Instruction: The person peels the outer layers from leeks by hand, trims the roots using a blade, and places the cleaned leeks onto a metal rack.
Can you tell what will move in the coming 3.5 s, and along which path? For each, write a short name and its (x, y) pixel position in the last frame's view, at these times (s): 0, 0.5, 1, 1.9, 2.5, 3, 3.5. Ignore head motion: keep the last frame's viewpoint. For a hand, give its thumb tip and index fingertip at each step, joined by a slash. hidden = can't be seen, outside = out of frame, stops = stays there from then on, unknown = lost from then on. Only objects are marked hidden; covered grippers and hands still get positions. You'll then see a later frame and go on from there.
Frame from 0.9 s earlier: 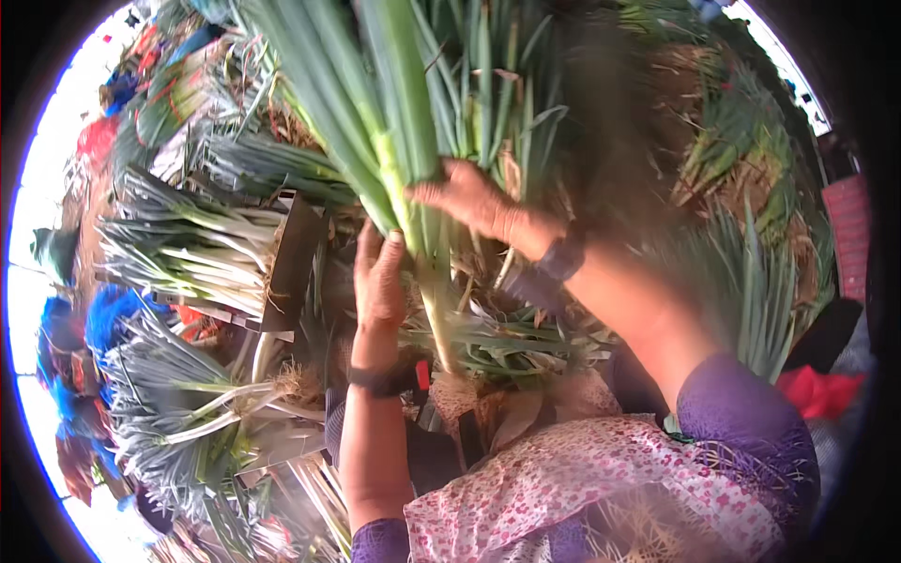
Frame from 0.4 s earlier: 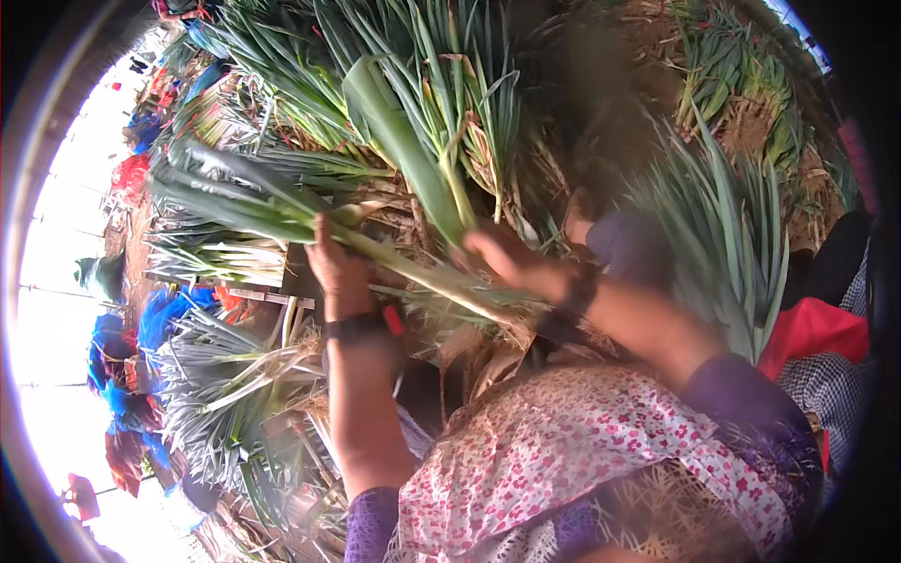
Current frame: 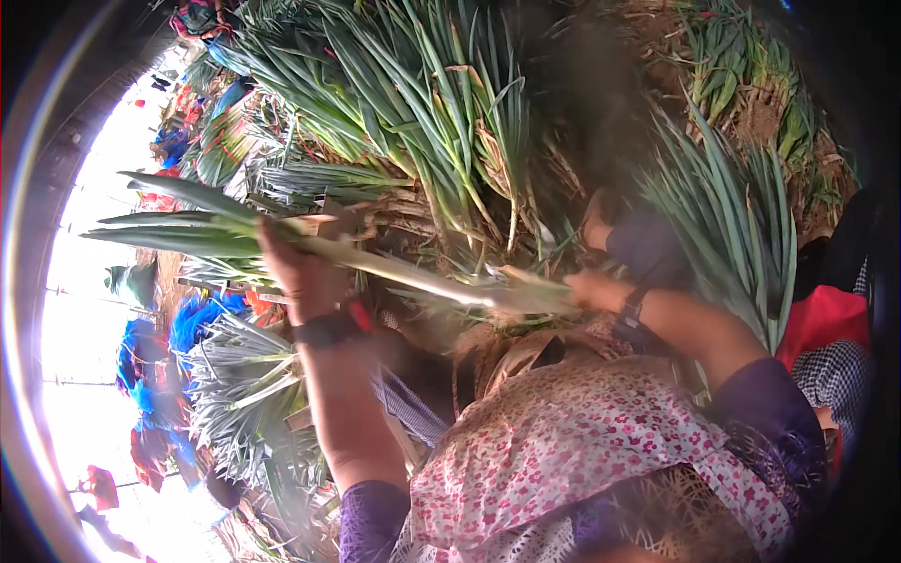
leek with long white stem: (303, 242) (320, 241) (370, 224) (361, 227) (358, 236) (320, 255) (261, 321)
left hand: (275, 225)/(270, 220) (251, 244)/(306, 190) (332, 199)/(356, 180) (345, 205)/(345, 196) (339, 211)/(342, 204) (237, 238)/(273, 200) (210, 295)/(224, 290)
right hand: (576, 295)/(580, 291) (417, 299)/(408, 284) (421, 216)/(408, 204) (396, 252)/(405, 240) (406, 253)/(405, 244) (460, 204)/(450, 216) (585, 341)/(577, 330)

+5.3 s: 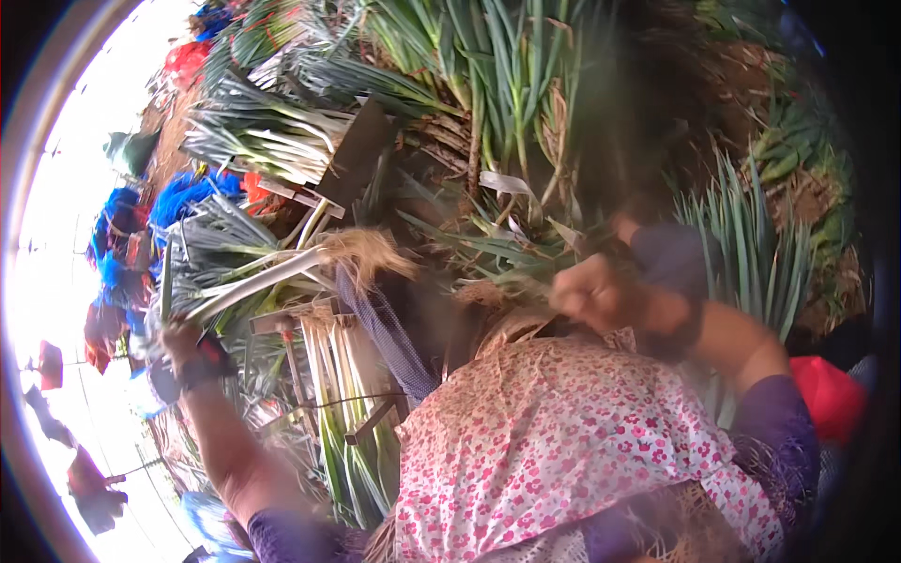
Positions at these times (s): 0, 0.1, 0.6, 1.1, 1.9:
leek with long white stem: (218, 301) (218, 297) (271, 237) (172, 330) (339, 423)
left hand: (201, 299)/(192, 304) (209, 298)/(198, 302) (196, 263)/(213, 255) (133, 365)/(129, 365) (330, 459)/(336, 449)
right hand: (557, 298)/(566, 299) (581, 284)/(581, 283) (482, 135)/(465, 150) (609, 222)/(596, 215) (587, 245)/(581, 242)

